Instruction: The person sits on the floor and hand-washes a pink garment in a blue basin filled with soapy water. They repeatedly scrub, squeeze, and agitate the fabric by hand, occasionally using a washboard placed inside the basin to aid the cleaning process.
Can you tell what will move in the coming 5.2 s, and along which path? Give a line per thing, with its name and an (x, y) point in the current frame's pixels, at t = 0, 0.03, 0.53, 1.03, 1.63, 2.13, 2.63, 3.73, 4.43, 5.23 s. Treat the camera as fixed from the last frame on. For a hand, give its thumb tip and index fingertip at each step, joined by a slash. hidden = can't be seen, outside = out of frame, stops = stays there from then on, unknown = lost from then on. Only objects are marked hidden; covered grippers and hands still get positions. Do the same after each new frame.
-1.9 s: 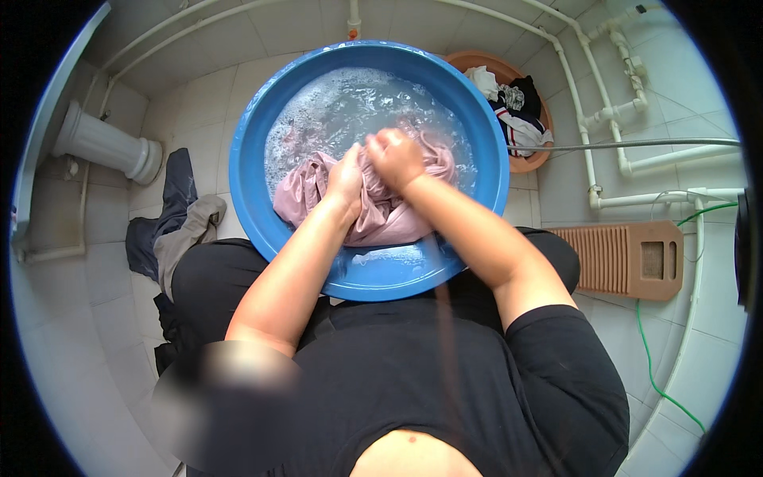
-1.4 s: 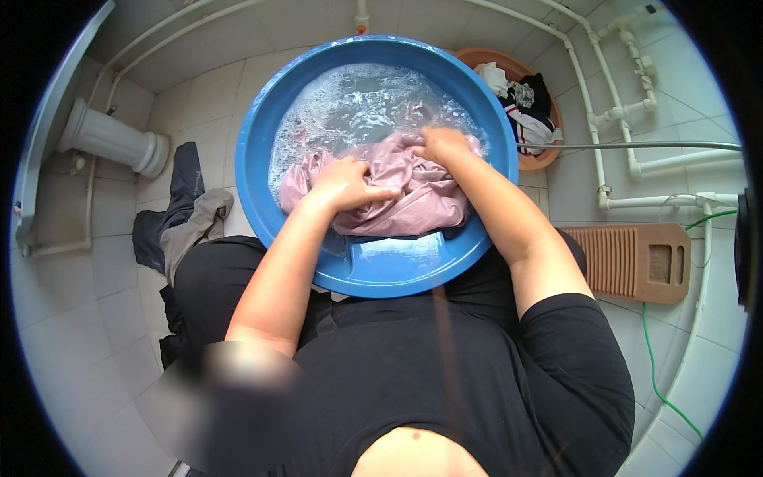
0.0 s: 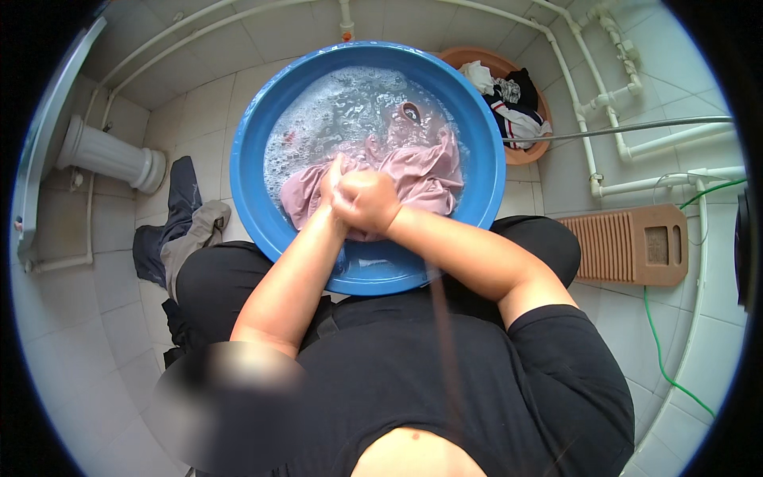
pink garment: (393, 179) (396, 178) (377, 184) (375, 179) (374, 179) (398, 181) (379, 181) (401, 173) (382, 180) (402, 174)
left hand: (341, 158)/(361, 160) (342, 158)/(362, 159) (329, 135)/(356, 135) (328, 173)/(309, 156) (339, 139)/(359, 145) (350, 151)/(367, 158) (337, 135)/(353, 133) (342, 152)/(361, 153) (341, 164)/(335, 146) (349, 155)/(367, 155)
right hand: (336, 195)/(347, 195) (342, 184)/(352, 186) (365, 134)/(377, 133) (402, 143)/(417, 132) (382, 152)/(392, 141) (354, 162)/(362, 169) (374, 122)/(390, 121) (350, 161)/(356, 166) (395, 148)/(407, 142) (362, 157)/(366, 164)

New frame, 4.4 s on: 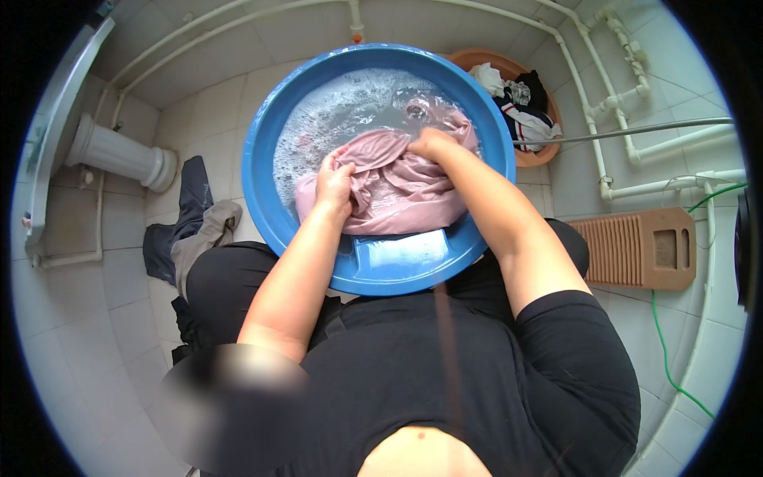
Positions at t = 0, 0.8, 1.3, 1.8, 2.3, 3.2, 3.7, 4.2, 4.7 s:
pink garment: (392, 181) (411, 176) (394, 180) (400, 182) (412, 173) (396, 183) (413, 172) (399, 184) (394, 185)
left hand: (351, 165)/(345, 148) (359, 156)/(377, 157) (346, 148)/(368, 143) (337, 144)/(357, 141) (354, 155)/(379, 157) (344, 147)/(368, 144) (361, 152)/(381, 152) (383, 149)/(385, 138) (348, 195)/(328, 192)
right hand: (405, 150)/(417, 144) (372, 159)/(376, 166) (390, 123)/(405, 125) (376, 165)/(371, 153) (363, 176)/(373, 170) (381, 152)/(392, 139) (366, 162)/(376, 161) (425, 124)/(437, 117) (416, 159)/(420, 154)

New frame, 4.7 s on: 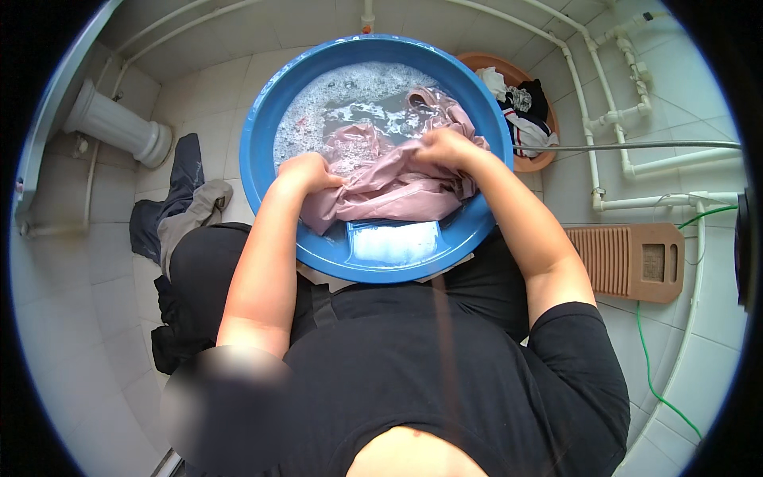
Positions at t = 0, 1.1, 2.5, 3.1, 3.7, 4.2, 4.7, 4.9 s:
pink garment: (391, 175) (413, 168) (417, 164) (399, 168) (413, 161) (412, 163) (394, 168) (396, 169)
left hand: (343, 182)/(323, 177) (350, 140)/(368, 151) (356, 141)/(371, 148) (345, 131)/(372, 130) (346, 132)/(358, 134) (357, 144)/(360, 162) (359, 154)/(333, 131) (354, 177)/(335, 151)
right hand: (415, 151)/(419, 147) (333, 202)/(342, 192) (352, 165)/(362, 169) (400, 108)/(413, 112) (340, 195)/(343, 181) (340, 192)/(351, 194) (395, 140)/(405, 124) (414, 144)/(425, 139)

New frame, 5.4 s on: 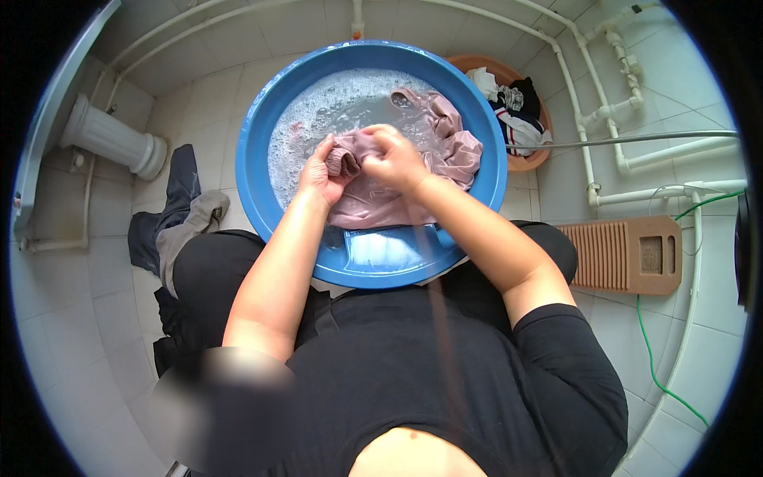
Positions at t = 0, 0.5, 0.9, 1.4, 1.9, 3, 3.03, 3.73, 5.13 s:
pink garment: (399, 176) (415, 168) (411, 167) (394, 177) (409, 165) (415, 164) (413, 165) (413, 178) (422, 168)
left hand: (326, 135)/(337, 139) (346, 150)/(358, 157) (344, 157)/(361, 163) (322, 146)/(333, 146) (325, 154)/(348, 151) (347, 147)/(359, 157) (351, 152)/(364, 163) (340, 182)/(357, 180) (361, 175)/(377, 184)
right hand: (365, 160)/(365, 145) (345, 177)/(352, 175) (339, 183)/(347, 182) (385, 142)/(399, 133) (320, 203)/(327, 195) (334, 207)/(350, 201) (329, 219)/(346, 214) (336, 198)/(353, 205) (353, 182)/(368, 196)

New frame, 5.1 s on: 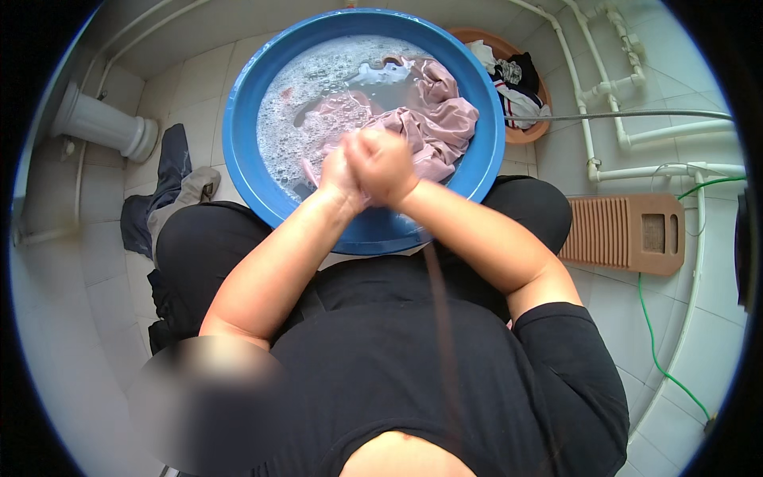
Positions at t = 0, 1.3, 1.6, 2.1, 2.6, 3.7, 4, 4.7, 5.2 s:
pink garment: (415, 129) (380, 137) (380, 134) (391, 125) (404, 124) (401, 128) (406, 126) (391, 132) (379, 136)
left hand: (351, 137)/(368, 146) (303, 87)/(316, 79) (313, 125)/(310, 116) (316, 107)/(332, 106) (341, 121)/(362, 128) (315, 116)/(341, 115) (336, 121)/(358, 123) (349, 103)/(372, 105) (303, 108)/(315, 106)
right hand: (342, 141)/(359, 157) (370, 127)/(371, 118) (407, 94)/(410, 82) (359, 122)/(357, 108) (355, 125)/(363, 127) (308, 174)/(315, 166) (329, 135)/(342, 143) (372, 88)/(387, 97) (387, 106)/(395, 103)

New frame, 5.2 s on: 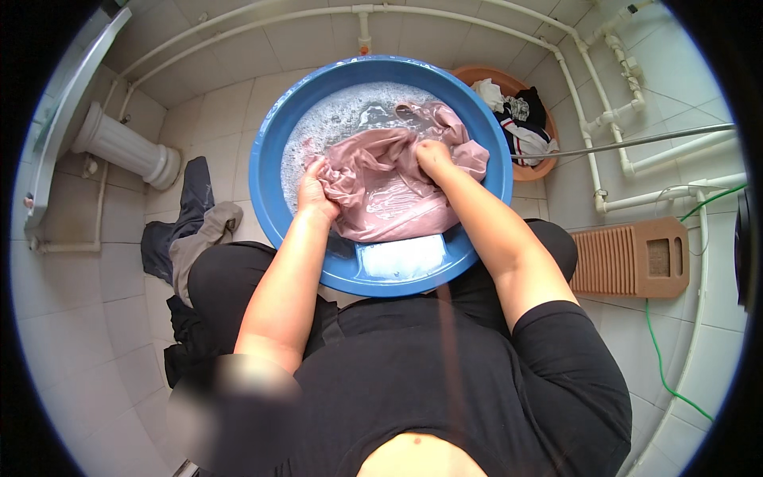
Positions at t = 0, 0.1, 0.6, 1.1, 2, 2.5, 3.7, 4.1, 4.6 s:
pink garment: (396, 182) (399, 183) (412, 178) (415, 177) (397, 186) (412, 177) (392, 186) (389, 184) (396, 186)
left hand: (324, 156)/(335, 154) (334, 158)/(336, 157) (333, 151)/(357, 153) (362, 165)/(386, 164) (341, 158)/(355, 152) (364, 160)/(381, 160) (343, 161)/(347, 159) (350, 148)/(360, 142) (364, 163)/(383, 162)
right hand: (402, 152)/(409, 149) (409, 142)/(421, 136) (348, 177)/(352, 167) (368, 165)/(375, 172) (389, 154)/(393, 140) (368, 169)/(375, 161) (392, 160)/(403, 129) (392, 166)/(384, 148) (374, 155)/(382, 155)

